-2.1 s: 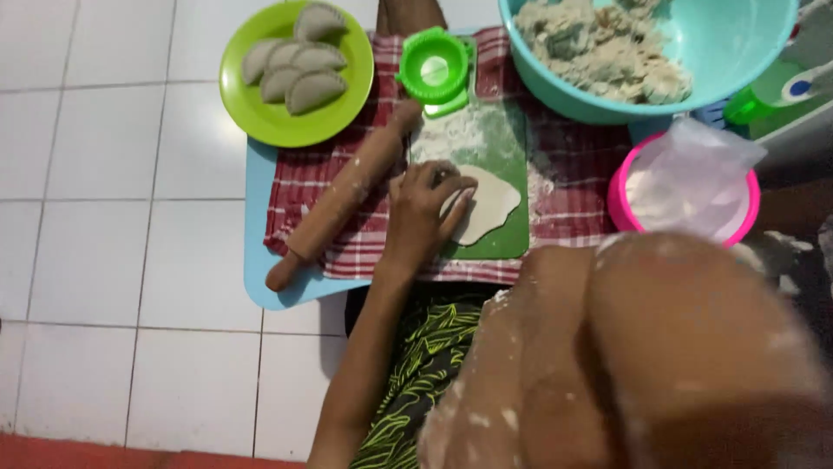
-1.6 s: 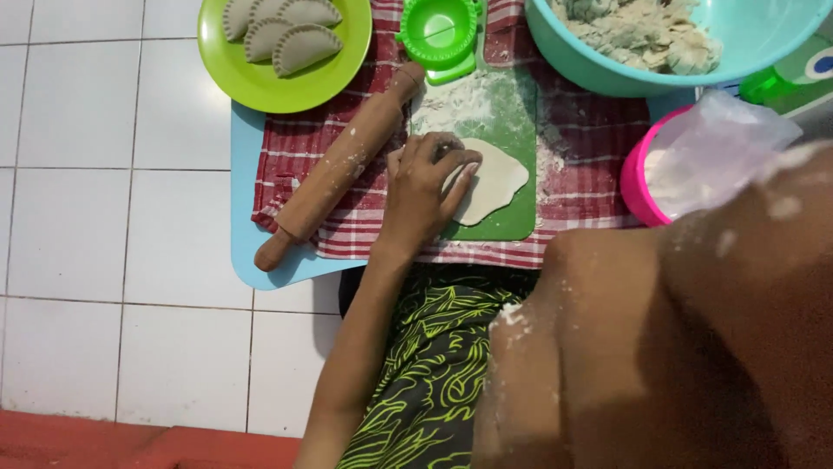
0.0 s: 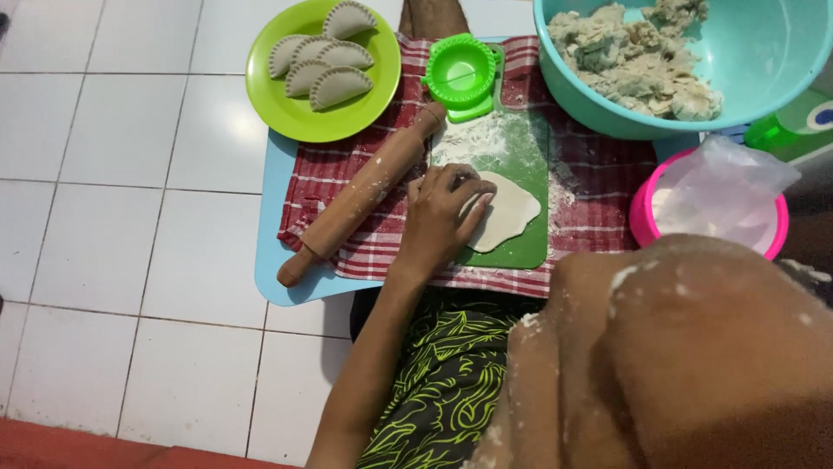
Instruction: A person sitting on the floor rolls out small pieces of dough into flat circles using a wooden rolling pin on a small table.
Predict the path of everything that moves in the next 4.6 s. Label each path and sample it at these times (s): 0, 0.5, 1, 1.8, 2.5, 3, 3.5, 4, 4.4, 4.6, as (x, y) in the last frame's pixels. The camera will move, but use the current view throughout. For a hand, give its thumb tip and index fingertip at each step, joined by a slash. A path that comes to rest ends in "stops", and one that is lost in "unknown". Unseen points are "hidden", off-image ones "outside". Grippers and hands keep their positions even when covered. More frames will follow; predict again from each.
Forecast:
wooden rolling pin: (364, 194) (364, 194) (364, 194) (430, 243) (464, 225) (468, 181) (475, 216) (488, 213) (511, 224) (509, 221)
left hand: (490, 201)/(492, 191) (490, 205)/(490, 196) (439, 202)/(425, 175) (442, 259)/(451, 206) (465, 221)/(451, 177) (460, 133)/(431, 114) (469, 213)/(441, 179) (477, 209)/(460, 172) (486, 233)/(462, 184) (482, 227)/(460, 187)

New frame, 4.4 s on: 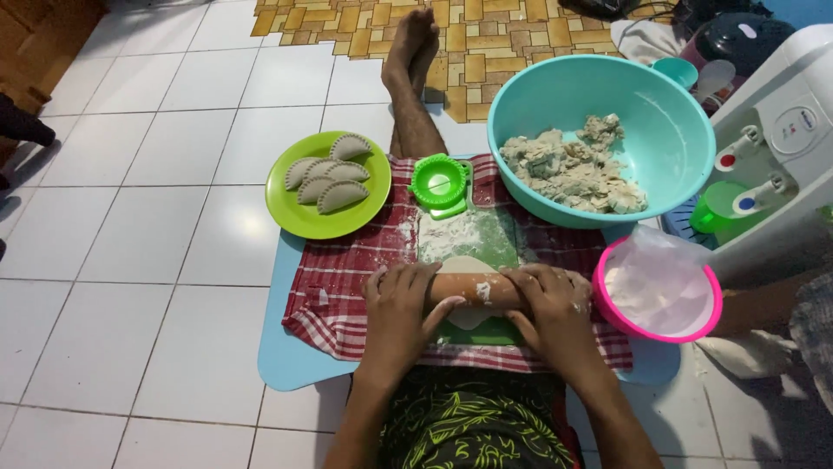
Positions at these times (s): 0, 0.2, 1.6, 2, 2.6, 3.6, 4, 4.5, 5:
wooden rolling pin: (474, 290) (473, 289) (472, 271) (473, 286) (473, 314) (474, 330) (472, 330) (472, 314) (475, 296)
left hand: (462, 303)/(439, 264) (458, 299)/(439, 267) (448, 263)/(422, 235) (441, 297)/(429, 267) (452, 337)/(453, 304) (439, 360)/(434, 311) (436, 359)/(432, 312) (452, 342)/(444, 299) (466, 320)/(466, 280)
right hand: (505, 319)/(504, 276) (492, 308)/(501, 269) (494, 265)/(492, 248) (493, 299)/(498, 268) (503, 337)/(497, 296) (513, 360)/(505, 313) (510, 360)/(505, 315) (501, 341)/(505, 299) (491, 321)/(488, 279)

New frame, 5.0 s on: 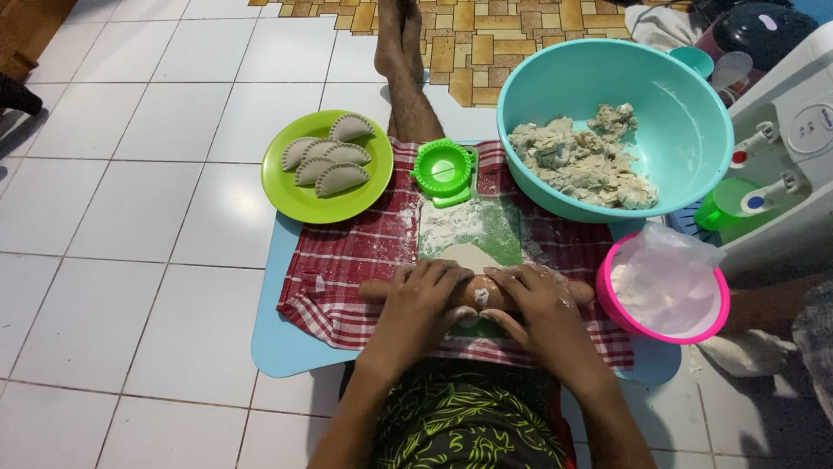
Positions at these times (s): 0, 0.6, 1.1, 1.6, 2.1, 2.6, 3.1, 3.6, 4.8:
wooden rolling pin: (476, 292) (475, 291) (466, 271) (465, 254) (458, 236) stops
left hand: (464, 314)/(465, 272) (456, 308)/(453, 271) (423, 289)/(419, 254) (440, 271)/(434, 236) (432, 250)/(420, 217) stops
right hand: (489, 315)/(488, 272) (488, 311)/(491, 273) (513, 292)/(520, 254) (496, 271)/(505, 232) (502, 254)/(507, 210) (495, 256)/(507, 220) (499, 258)/(505, 219) stops

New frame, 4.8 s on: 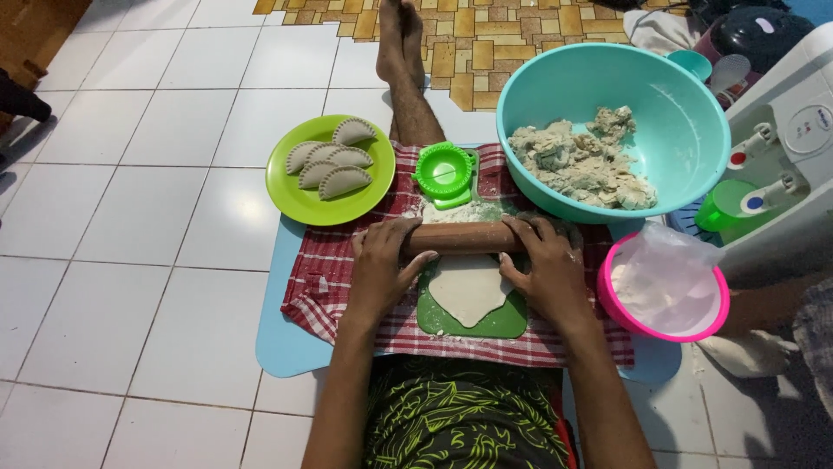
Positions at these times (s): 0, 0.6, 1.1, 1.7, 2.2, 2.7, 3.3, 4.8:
wooden rolling pin: (462, 238) (462, 238) (461, 237) (462, 238) (463, 239) (477, 274) (477, 271) (472, 267)
left hand: (435, 255)/(421, 220) (434, 254)/(421, 219) (435, 252)/(421, 218) (436, 254)/(421, 219) (439, 256)/(426, 222) (461, 295)/(460, 256) (444, 290)/(438, 253) (432, 275)/(424, 250)
right hand: (502, 259)/(504, 218) (502, 259)/(505, 220) (501, 258)/(506, 219) (502, 261)/(507, 221) (492, 258)/(504, 221) (485, 294)/(491, 256) (500, 291)/(507, 252) (503, 284)/(514, 247)

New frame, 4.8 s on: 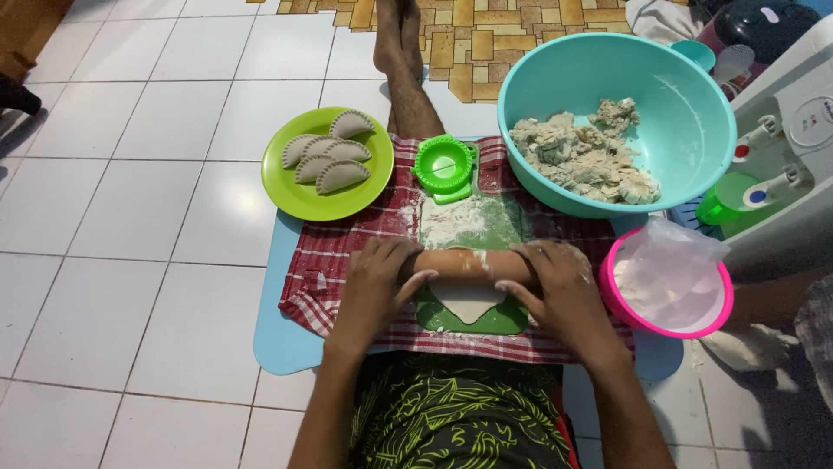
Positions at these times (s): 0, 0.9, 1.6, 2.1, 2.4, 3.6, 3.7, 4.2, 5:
wooden rolling pin: (471, 266) (473, 320) (467, 277) (471, 261) (475, 292) (476, 323) (477, 322) (475, 279) (473, 288)
left hand: (431, 274)/(422, 248) (424, 345)/(419, 297) (424, 301)/(424, 259) (459, 275)/(457, 242) (447, 303)/(438, 268) (452, 341)/(441, 310) (452, 340)/(441, 311) (477, 291)/(465, 260) (474, 313)/(461, 271)
right hand: (503, 283)/(514, 246) (523, 347)/(516, 299) (503, 287)/(507, 257) (493, 259)/(499, 230) (510, 307)/(522, 267) (508, 348)/(511, 298) (508, 348)/(510, 298) (487, 281)/(494, 250) (483, 309)/(491, 269)

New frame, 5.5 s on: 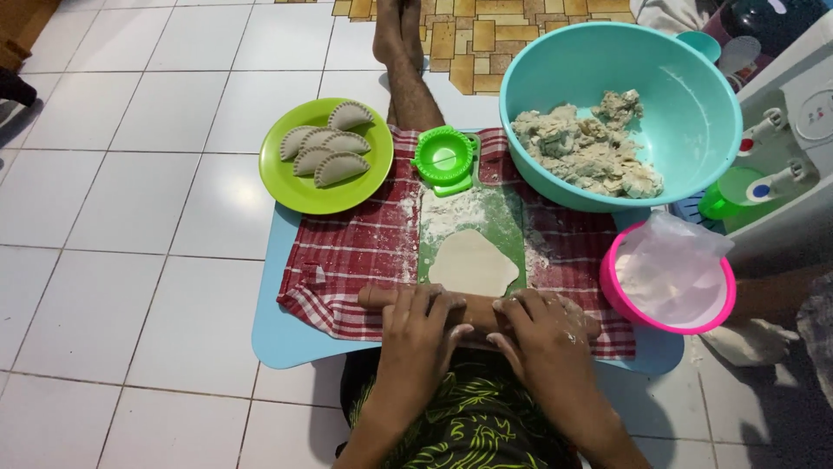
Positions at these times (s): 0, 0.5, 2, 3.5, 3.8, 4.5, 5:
wooden rolling pin: (478, 311) (477, 292) (471, 223) (473, 242) (472, 242) (472, 227) (472, 221)
left hand: (466, 327)/(455, 300) (460, 310)/(456, 274) (453, 241)/(445, 205) (459, 258)/(442, 224) (465, 259)/(445, 223) (460, 206)/(438, 185) (457, 189)/(434, 174)
right hand: (494, 339)/(500, 302) (506, 319)/(493, 278) (490, 236)/(495, 203) (481, 254)/(497, 221) (478, 257)/(496, 223) (486, 209)/(498, 196) (483, 195)/(494, 192)

